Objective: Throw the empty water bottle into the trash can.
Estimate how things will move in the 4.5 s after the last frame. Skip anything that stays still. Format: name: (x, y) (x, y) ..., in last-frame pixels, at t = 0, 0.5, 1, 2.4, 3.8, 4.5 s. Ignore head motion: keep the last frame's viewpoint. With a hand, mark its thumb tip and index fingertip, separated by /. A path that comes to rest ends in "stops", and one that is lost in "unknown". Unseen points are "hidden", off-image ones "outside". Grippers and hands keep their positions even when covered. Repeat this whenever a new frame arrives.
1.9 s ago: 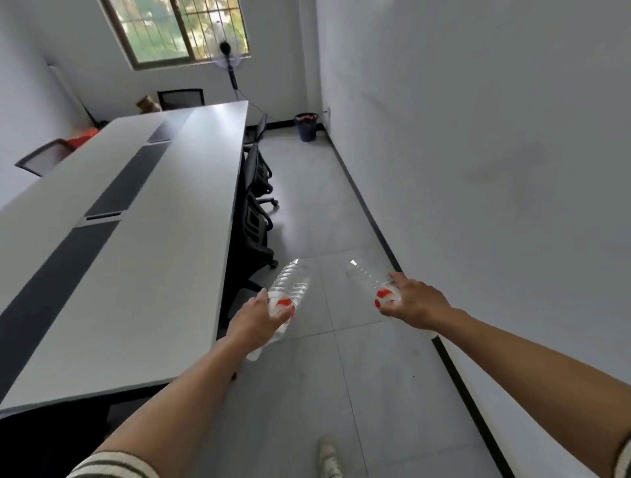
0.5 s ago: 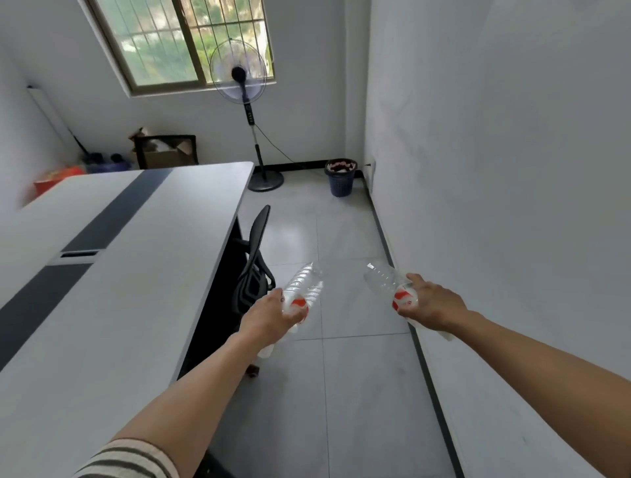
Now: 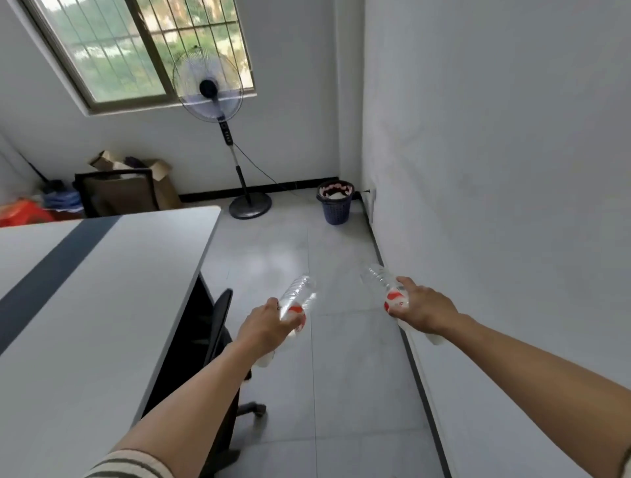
clear plastic bottle with red label: (292, 310) (279, 208) (295, 154) (319, 168) (322, 145) hidden
clear plastic bottle with red label: (391, 296) (342, 201) (342, 154) (338, 168) (326, 147) hidden
left hand: (302, 312)/(279, 308) (281, 197)/(272, 211) (296, 143)/(289, 154) (321, 166)/(316, 172) (319, 148)/(319, 151) (342, 132)/(347, 136)
right hand: (385, 306)/(397, 278) (337, 195)/(342, 188) (338, 145)/(343, 146) (337, 167)/(341, 168) (331, 150)/(332, 153) (343, 150)/(350, 154)

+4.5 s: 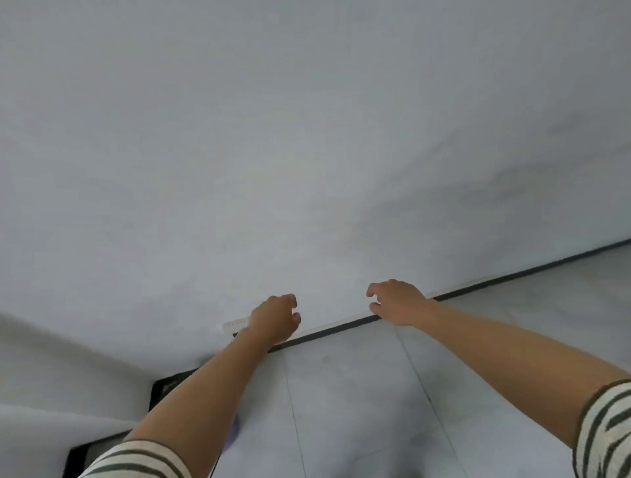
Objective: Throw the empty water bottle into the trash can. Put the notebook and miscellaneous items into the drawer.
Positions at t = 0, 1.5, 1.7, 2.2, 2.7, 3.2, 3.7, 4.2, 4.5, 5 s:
left hand: (297, 310)/(295, 302) outside outside outside outside outside outside outside outside outside
right hand: (372, 301)/(368, 292) outside outside outside outside outside outside outside outside outside

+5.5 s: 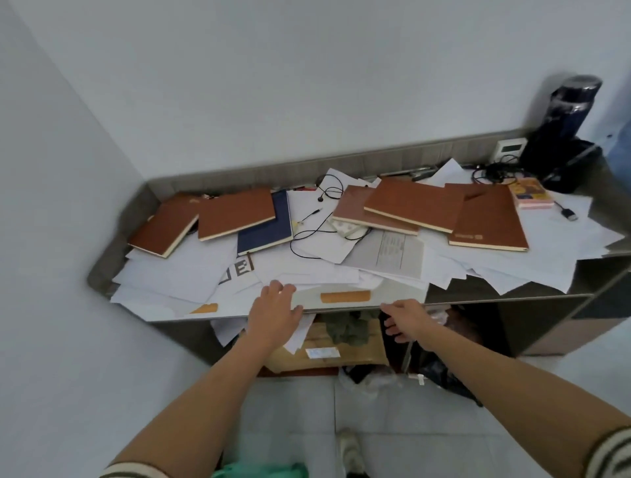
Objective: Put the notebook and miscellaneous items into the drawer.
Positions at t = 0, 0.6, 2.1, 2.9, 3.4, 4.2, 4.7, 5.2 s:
white drawer with orange handle: (345, 296) (340, 301) (356, 350) (361, 340) stops
brown notebook with logo: (488, 217) (488, 217) (488, 217) (488, 217) (483, 219) (490, 208) (453, 129) (380, 218)
plain brown notebook: (414, 204) (414, 204) (414, 204) (414, 204) (416, 203) (414, 216) (363, 198) (343, 234)
glossy pinkish-brown notebook: (357, 208) (357, 208) (357, 208) (357, 208) (357, 208) (357, 208) (357, 208) (378, 211)
left hand: (301, 301)/(294, 284) (292, 283)/(281, 276) (278, 350)/(277, 351) (354, 290)/(351, 288) (396, 203)/(393, 202) (424, 196)/(422, 179) (363, 171)/(358, 175) (329, 203)/(355, 208)
right hand: (381, 305)/(382, 316) (369, 295)/(363, 294) (378, 356)/(374, 354) (507, 298)/(503, 311) (512, 216)/(520, 216) (498, 182)/(494, 179) (481, 97)/(472, 90) (393, 198)/(395, 191)

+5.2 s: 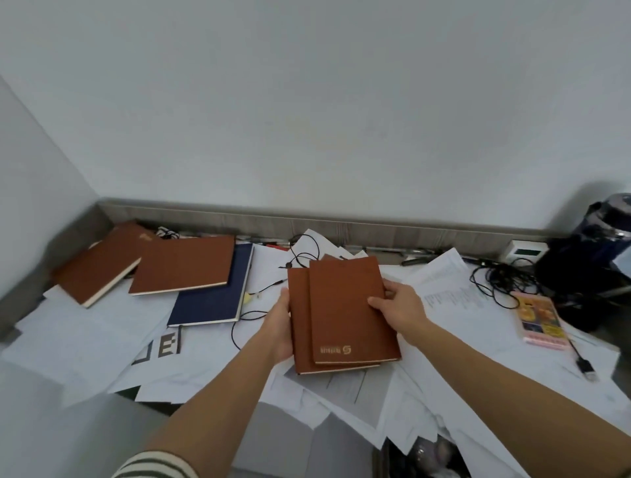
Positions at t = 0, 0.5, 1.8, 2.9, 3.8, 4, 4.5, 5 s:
brown notebook with logo: (352, 309) (319, 316) hidden hidden hidden hidden hidden hidden
plain brown notebook: (301, 325) (317, 374) hidden hidden hidden hidden hidden hidden
glossy pinkish-brown notebook: (351, 298) (378, 305) (289, 324) (130, 315) (126, 330) (127, 331) hidden hidden
brown notebook with logo: (183, 263) (183, 263) (183, 263) (198, 263) (183, 217) (165, 237) (153, 325) (162, 327)
left hand: (286, 289)/(318, 302) (296, 298)/(304, 309) (234, 303)/(272, 310) (82, 299)/(101, 310) (72, 314)/(101, 326) (61, 312)/(98, 322) (66, 312)/(97, 322) (75, 315)/(102, 325)
right hand: (368, 297)/(375, 283) (379, 292)/(391, 279) (309, 320)/(322, 322) (198, 292)/(211, 264) (159, 212)/(172, 212) (131, 201)/(132, 216) (135, 290)/(140, 297) (126, 240)/(145, 243)

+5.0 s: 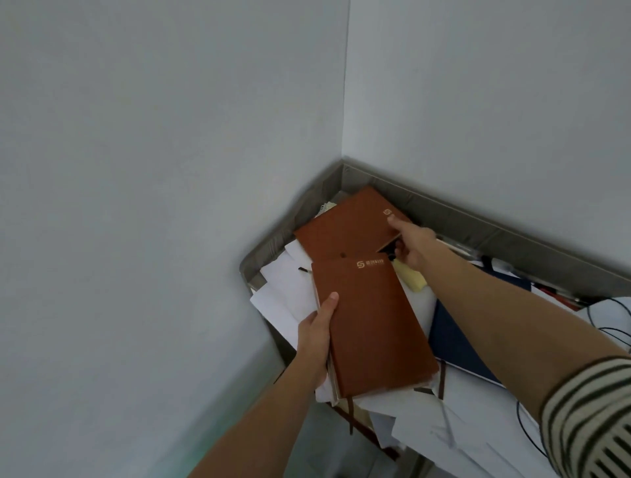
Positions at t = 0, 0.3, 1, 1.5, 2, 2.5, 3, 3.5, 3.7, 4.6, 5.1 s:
brown notebook with logo: (350, 227) (357, 209) (435, 222) (423, 210) (376, 322) (376, 321) (377, 324) (329, 323) (333, 321) hidden hidden
navy blue notebook: (463, 335) (463, 335) (463, 335) (463, 335) (463, 335) (478, 323) (512, 259) (384, 323) (389, 326) outside outside
left hand: (338, 297)/(342, 309) (339, 297)/(344, 309) (343, 294)/(346, 307) (340, 290)/(347, 306) (326, 283)/(346, 301) (352, 302)/(352, 310) (350, 295)/(353, 305) (352, 297)/(358, 306) (363, 305)/(363, 305) outside outside
right hand: (385, 221)/(394, 229) (390, 197)/(392, 208) (443, 158)/(433, 160) (456, 141)/(446, 160) (400, 257)/(394, 271) (495, 307)/(512, 314) (537, 216)/(522, 232) (404, 284)/(402, 287) (408, 290)/(405, 292) outside outside

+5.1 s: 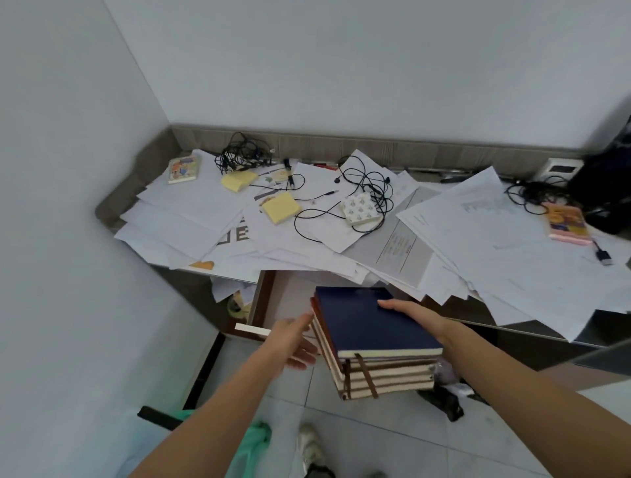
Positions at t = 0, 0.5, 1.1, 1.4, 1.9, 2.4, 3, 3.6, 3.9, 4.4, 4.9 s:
white drawer with orange handle: (291, 310) (333, 340) (338, 350) (345, 352) (349, 356) (345, 351) (345, 351) (345, 351) hidden hidden hidden
navy blue notebook: (373, 320) (354, 310) (287, 307) (289, 310) (290, 311) (293, 313) (293, 313) (293, 313) (293, 313) hidden hidden
white patterned notepad: (360, 208) (360, 208) (360, 208) (360, 208) (360, 208) (360, 208) (357, 210) (352, 169) (313, 170) (211, 196) (187, 215)
left hand: (311, 311)/(311, 334) (271, 329)/(261, 323) (248, 324)/(249, 330) (247, 324)/(249, 328) (248, 326)/(249, 330) (258, 273)/(247, 279) (315, 235)/(310, 229) (302, 198)/(301, 203) (275, 170)/(282, 182) (194, 189)/(202, 189) (171, 202)/(173, 204)
right hand: (378, 305)/(370, 322) (373, 284)/(370, 286) (299, 282)/(303, 276) (302, 279)/(317, 280) (299, 277)/(311, 294) (316, 267)/(322, 269) (355, 207)/(375, 202) (356, 151)/(358, 149) (316, 159)/(316, 144) (219, 177)/(221, 173) (176, 159)/(185, 165)

